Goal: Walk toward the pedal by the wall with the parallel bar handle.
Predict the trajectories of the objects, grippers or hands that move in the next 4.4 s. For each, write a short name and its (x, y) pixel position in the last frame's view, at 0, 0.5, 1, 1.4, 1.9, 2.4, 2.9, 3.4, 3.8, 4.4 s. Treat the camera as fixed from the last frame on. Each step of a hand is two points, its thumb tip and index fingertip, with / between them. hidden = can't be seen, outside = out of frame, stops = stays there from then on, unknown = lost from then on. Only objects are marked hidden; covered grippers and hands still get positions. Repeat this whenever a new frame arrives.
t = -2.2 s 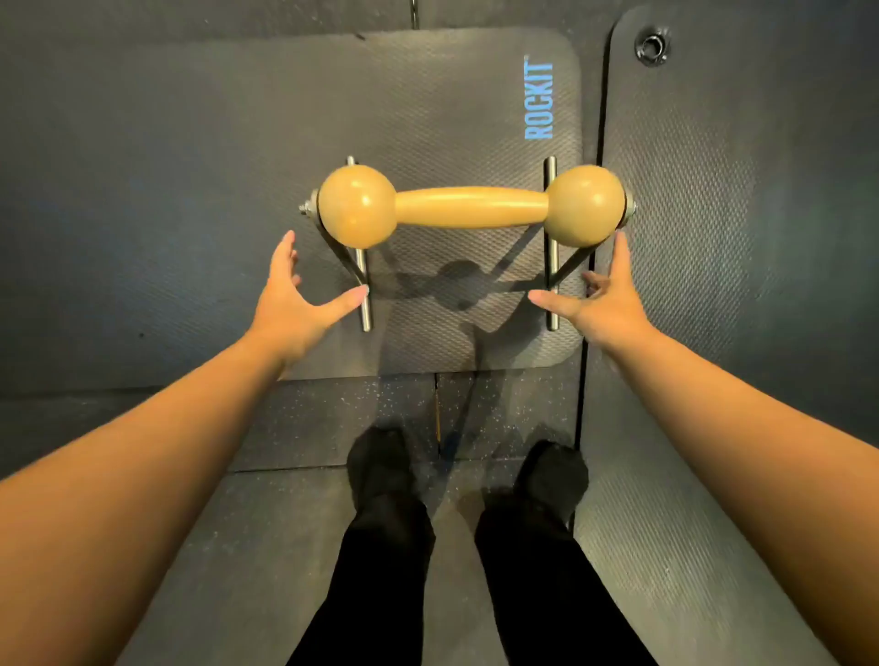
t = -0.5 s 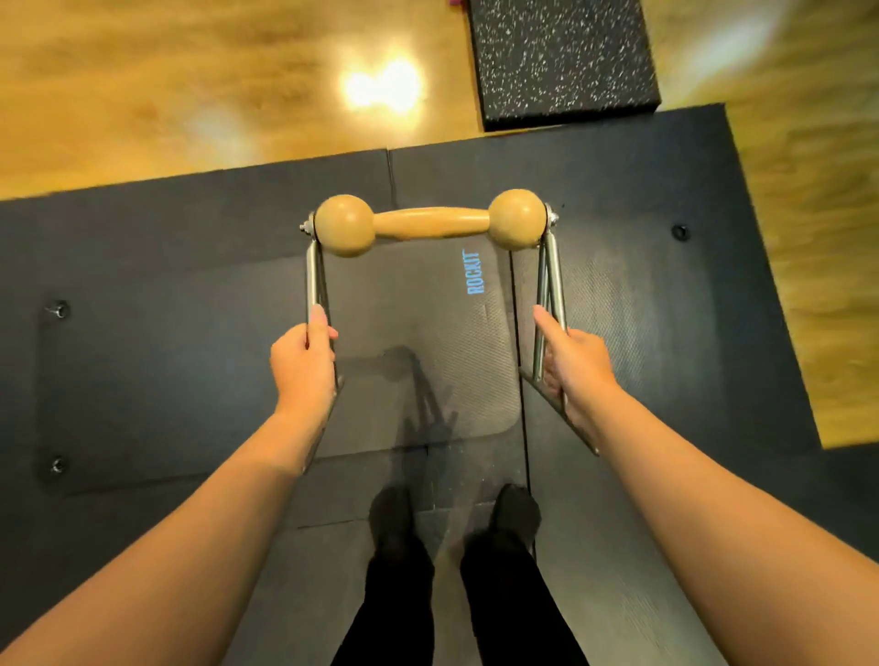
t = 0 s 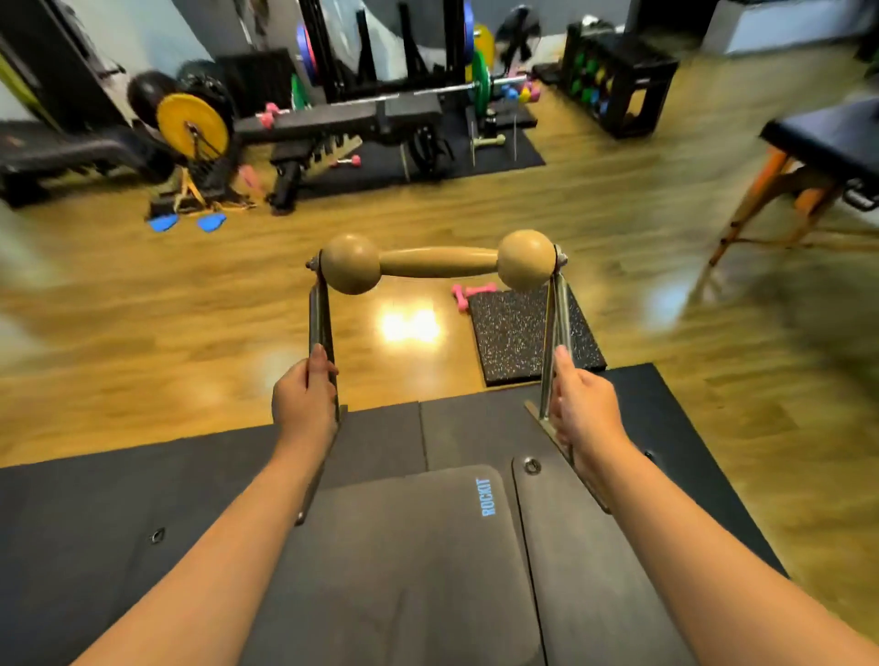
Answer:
parallette with wooden handle and metal legs: (438, 262) outside hidden hidden outside outside outside outside outside outside
left hand: (314, 346)/(337, 377) outside unknown
right hand: (558, 346)/(571, 390) outside unknown

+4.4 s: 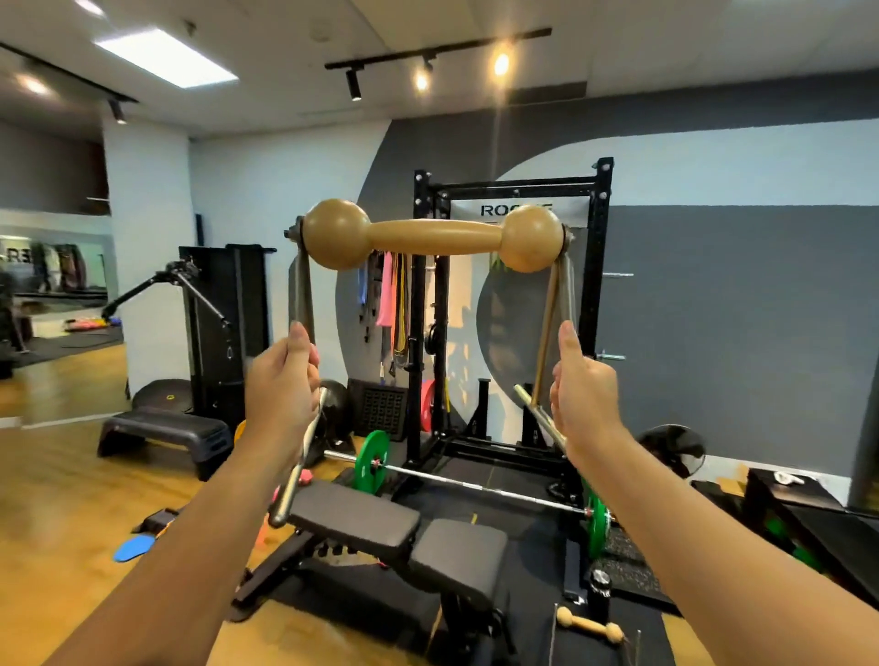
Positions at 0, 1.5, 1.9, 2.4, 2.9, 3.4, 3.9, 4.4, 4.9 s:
parallette with wooden handle and metal legs: (434, 236) (259, 262) (230, 257) (156, 258) (54, 258) outside outside outside outside
left hand: (294, 325)/(316, 364) (189, 299)/(201, 320) (163, 293)/(176, 312) (93, 295)/(105, 312) outside outside outside outside outside
right hand: (565, 324)/(556, 385) (319, 299)/(318, 323) (284, 288)/(285, 312) (213, 289)/(215, 310) (119, 289)/(125, 309) (63, 287)/(68, 304) (16, 285)/(21, 301) outside outside

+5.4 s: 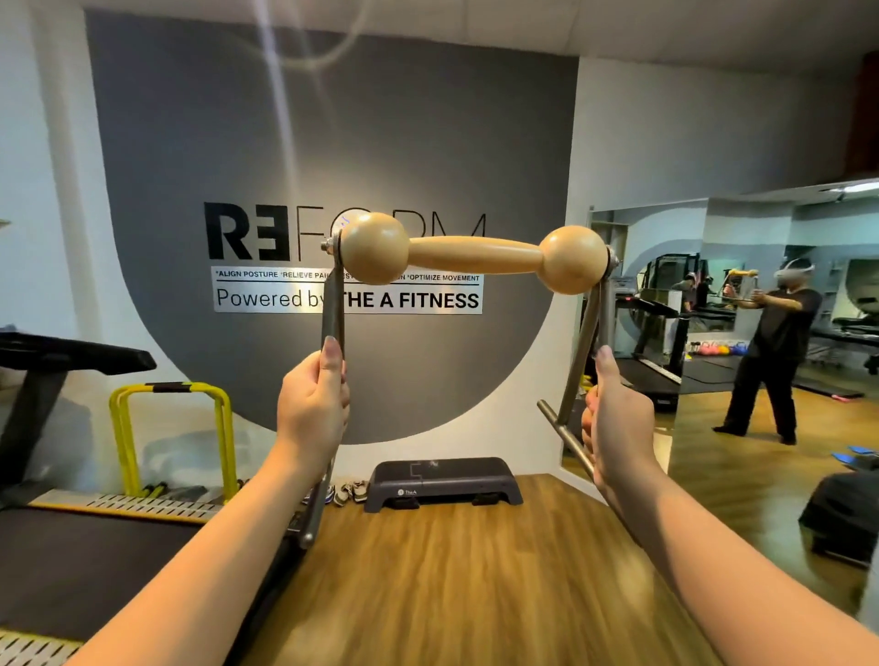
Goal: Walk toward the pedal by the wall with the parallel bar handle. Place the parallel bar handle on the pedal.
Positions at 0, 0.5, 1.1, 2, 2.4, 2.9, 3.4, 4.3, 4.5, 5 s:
parallette with wooden handle and metal legs: (474, 254) (450, 260) (469, 269) (441, 285) (439, 294) (431, 312) (421, 337) (415, 407) (415, 414) (414, 421)
left hand: (333, 339)/(340, 384) (375, 305)/(379, 331) (419, 301)/(423, 316) (408, 304)/(410, 315) (409, 315)/(413, 323) (404, 332)/(408, 340) (396, 367)/(399, 363) (392, 433)/(392, 433) (392, 442)/(394, 442) (392, 449)/(394, 448)
right hand: (602, 347)/(598, 402) (524, 315)/(519, 349) (515, 303)/(508, 324) (467, 316)/(466, 324) (462, 324)/(464, 328) (453, 343)/(451, 345) (444, 371)/(444, 372) (435, 440)/(435, 441) (435, 446)/(435, 447) (434, 452)/(435, 454)

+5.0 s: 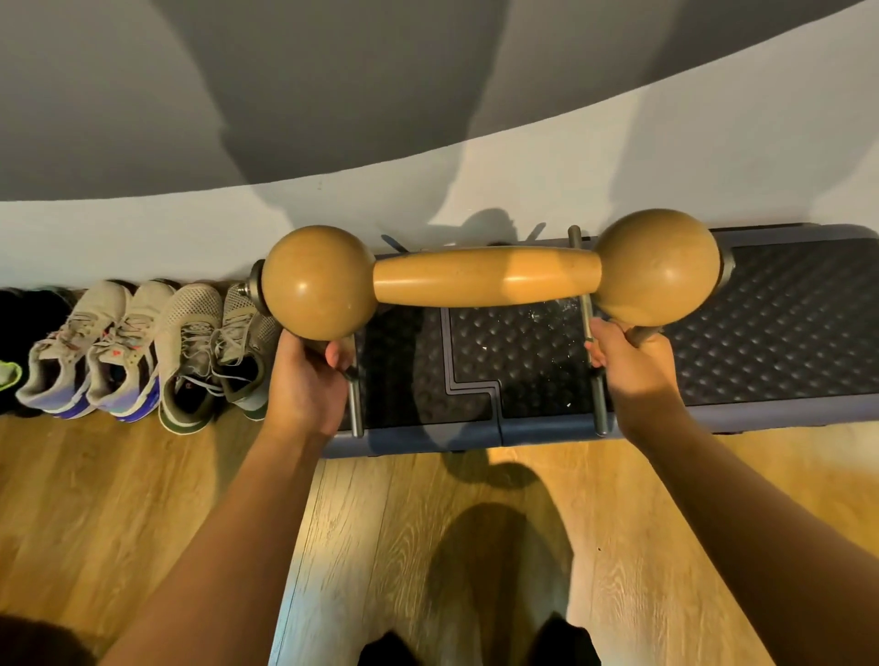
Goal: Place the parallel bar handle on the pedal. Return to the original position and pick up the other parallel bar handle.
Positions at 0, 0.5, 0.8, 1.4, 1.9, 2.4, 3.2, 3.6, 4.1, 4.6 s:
parallette with wooden handle and metal legs: (486, 276) (508, 295) (518, 270) (525, 248) (525, 248) (525, 248) hidden hidden hidden hidden
left hand: (319, 315)/(324, 340) (339, 322)/(346, 347) (340, 316)/(348, 343) (316, 355)/(344, 348) outside/(398, 64) unknown
right hand: (594, 321)/(600, 353) (590, 337)/(584, 353) (589, 335)/(602, 365) (581, 378)/(589, 381) (615, 176)/(602, 140) unknown

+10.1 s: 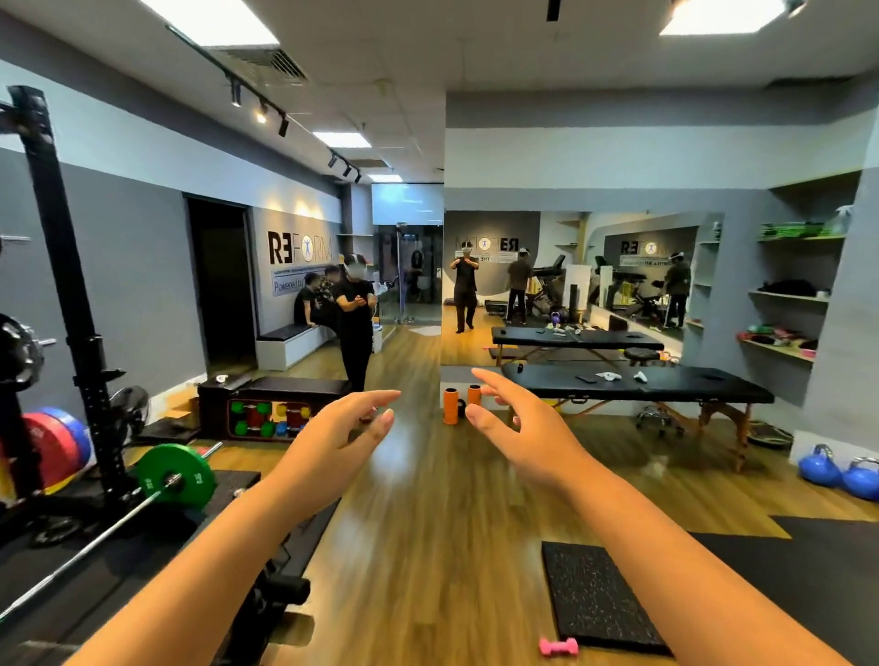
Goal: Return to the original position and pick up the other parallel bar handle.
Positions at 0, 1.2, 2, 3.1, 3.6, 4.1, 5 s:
left hand: (391, 409)/(400, 385) (338, 344)/(335, 338) (293, 330)/(289, 328) (243, 342)/(240, 342) (233, 366)/(228, 367) (239, 441)/(235, 444) (266, 527)/(243, 534)
right hand: (467, 402)/(469, 365) (368, 341)/(364, 332) (313, 325)/(304, 321) (260, 337)/(253, 336) (243, 360)/(234, 363) (252, 432)/(248, 439) (280, 502)/(279, 501)

